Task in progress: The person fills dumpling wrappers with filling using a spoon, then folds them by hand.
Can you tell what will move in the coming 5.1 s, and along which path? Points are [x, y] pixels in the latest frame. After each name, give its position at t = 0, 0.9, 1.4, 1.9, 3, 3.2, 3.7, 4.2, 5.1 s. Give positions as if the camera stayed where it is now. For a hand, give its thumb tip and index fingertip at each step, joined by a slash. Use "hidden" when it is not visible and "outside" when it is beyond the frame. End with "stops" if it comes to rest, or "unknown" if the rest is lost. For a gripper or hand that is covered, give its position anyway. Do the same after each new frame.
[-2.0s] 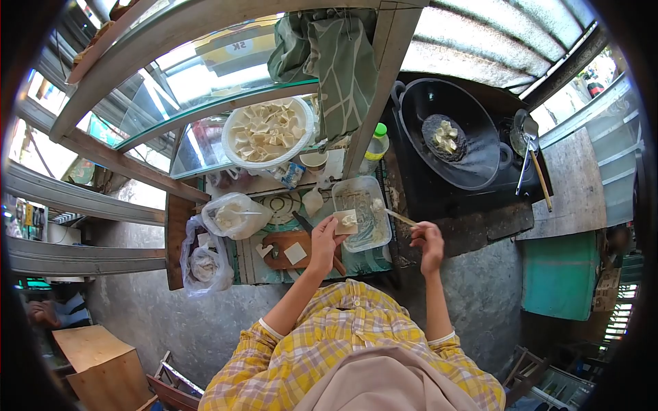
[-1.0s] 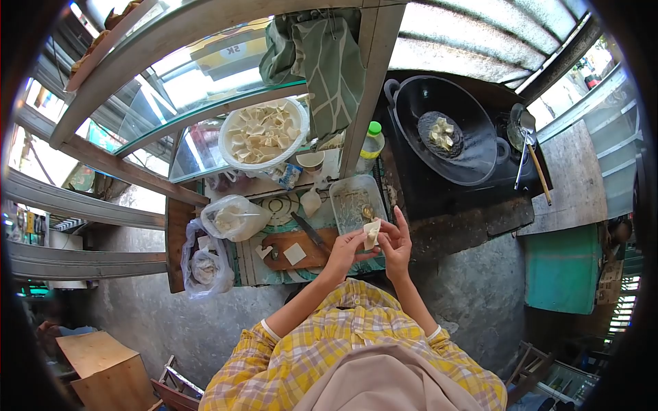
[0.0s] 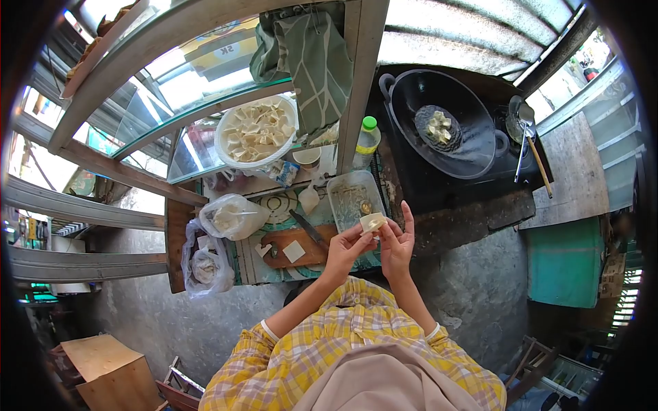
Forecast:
square dumpling wrapper: [372, 223] [373, 225] [377, 231] [382, 233] [462, 131] hidden hidden hidden hidden
gold spoon: [367, 210] [367, 210] [367, 210] [367, 210] [367, 210] [367, 210] [359, 221] [357, 192] [363, 216]
left hand: [370, 236]/[372, 222] [364, 230]/[367, 222] [368, 239]/[369, 229] [373, 239]/[375, 229] [318, 228]/[318, 224] [295, 242]/[289, 235] [299, 257]/[288, 245] [299, 254]/[291, 246] [343, 212]/[335, 197]
right hand: [385, 227]/[403, 204] [379, 230]/[405, 206] [381, 236]/[409, 211] [385, 237]/[408, 228] [468, 127]/[469, 116] [467, 119]/[469, 112] [366, 247]/[372, 229] [377, 192]/[377, 193] [386, 229]/[380, 225]

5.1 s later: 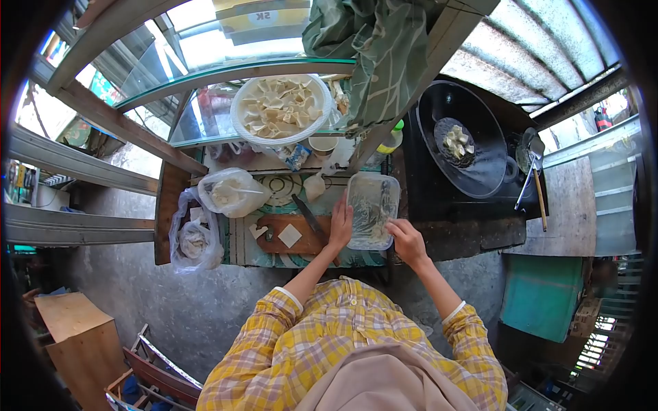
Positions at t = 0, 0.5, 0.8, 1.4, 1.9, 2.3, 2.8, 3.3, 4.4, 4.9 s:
gold spoon: [383, 219] [389, 231] [387, 235] [374, 248] [390, 241] [384, 243] [396, 238] [391, 245] [400, 244] [417, 243]
clear plastic filling container: [370, 211] [379, 218] [370, 218] [383, 214] [381, 216] [385, 211] [389, 213] [395, 212] stops
left hand: [351, 207]/[345, 191] [366, 217]/[361, 192] [354, 213]/[347, 191] [362, 208]/[360, 180] [368, 216]/[365, 187] [368, 211]/[365, 178] [372, 215]/[372, 183] [379, 215]/[378, 181] [385, 213]/[381, 181] [381, 219]/[377, 184]
right hand: [393, 233]/[389, 228] [400, 239]/[396, 234] [397, 246]/[393, 240] [378, 263]/[373, 260] [394, 254]/[390, 250] [394, 261]/[389, 259] [397, 258]/[396, 252] [394, 264]/[392, 260] [416, 250]/[408, 250] [425, 245]/[423, 244]

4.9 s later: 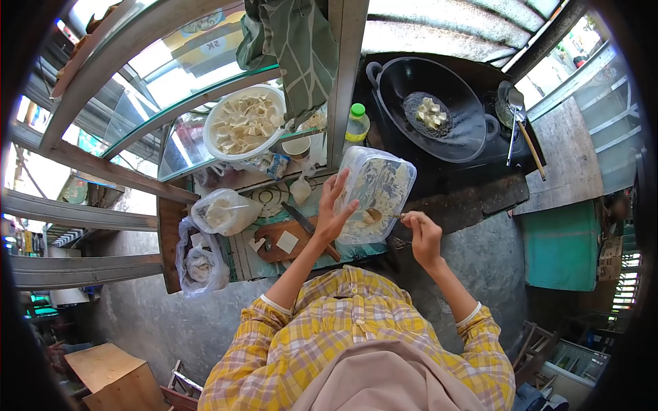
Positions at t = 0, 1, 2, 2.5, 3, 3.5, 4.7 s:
gold spoon: [392, 216] [397, 228] [378, 230] [393, 226] [379, 225] [380, 229] [360, 217]
clear plastic filling container: [373, 195] [382, 190] [378, 207] [364, 205] [370, 209] [375, 199] [354, 209]
left hand: [357, 202]/[346, 170] [360, 198]/[344, 164] [354, 201]/[347, 178] [342, 201]/[335, 185] [353, 211]/[345, 185] [356, 204]/[347, 176] [293, 247]/[282, 242]
right hand: [411, 219]/[408, 218] [432, 229]/[422, 231] [400, 227]/[392, 230] [425, 223]/[415, 225] [398, 219]/[392, 224] [410, 222]/[402, 226] [395, 224]/[386, 221]

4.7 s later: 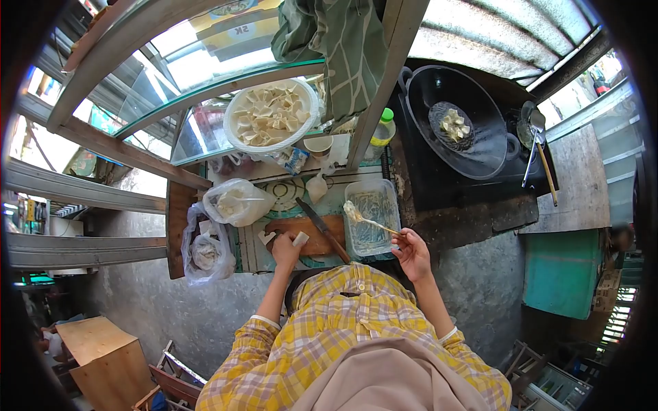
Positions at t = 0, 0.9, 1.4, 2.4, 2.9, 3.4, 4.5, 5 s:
square dumpling wrapper: [300, 239] [366, 200] [374, 205] [369, 222] [366, 229] [364, 230] [369, 224] [375, 226]
gold spoon: [376, 224] [388, 222] [395, 227] [396, 234] [391, 239] [393, 239] hidden hidden
left hand: [303, 244]/[293, 239] [365, 210]/[366, 197] [372, 218]/[375, 205] [345, 208]/[370, 215] [346, 213]/[368, 223] [348, 219]/[363, 222] [356, 216]/[369, 218] [363, 220]/[375, 224]
right hand: [411, 235]/[402, 231] [403, 239]/[400, 236] [405, 238]/[404, 235] [413, 243]/[412, 238] [412, 249]/[412, 243] [414, 251]/[413, 245] [376, 236]/[374, 222] [383, 231]/[381, 215]

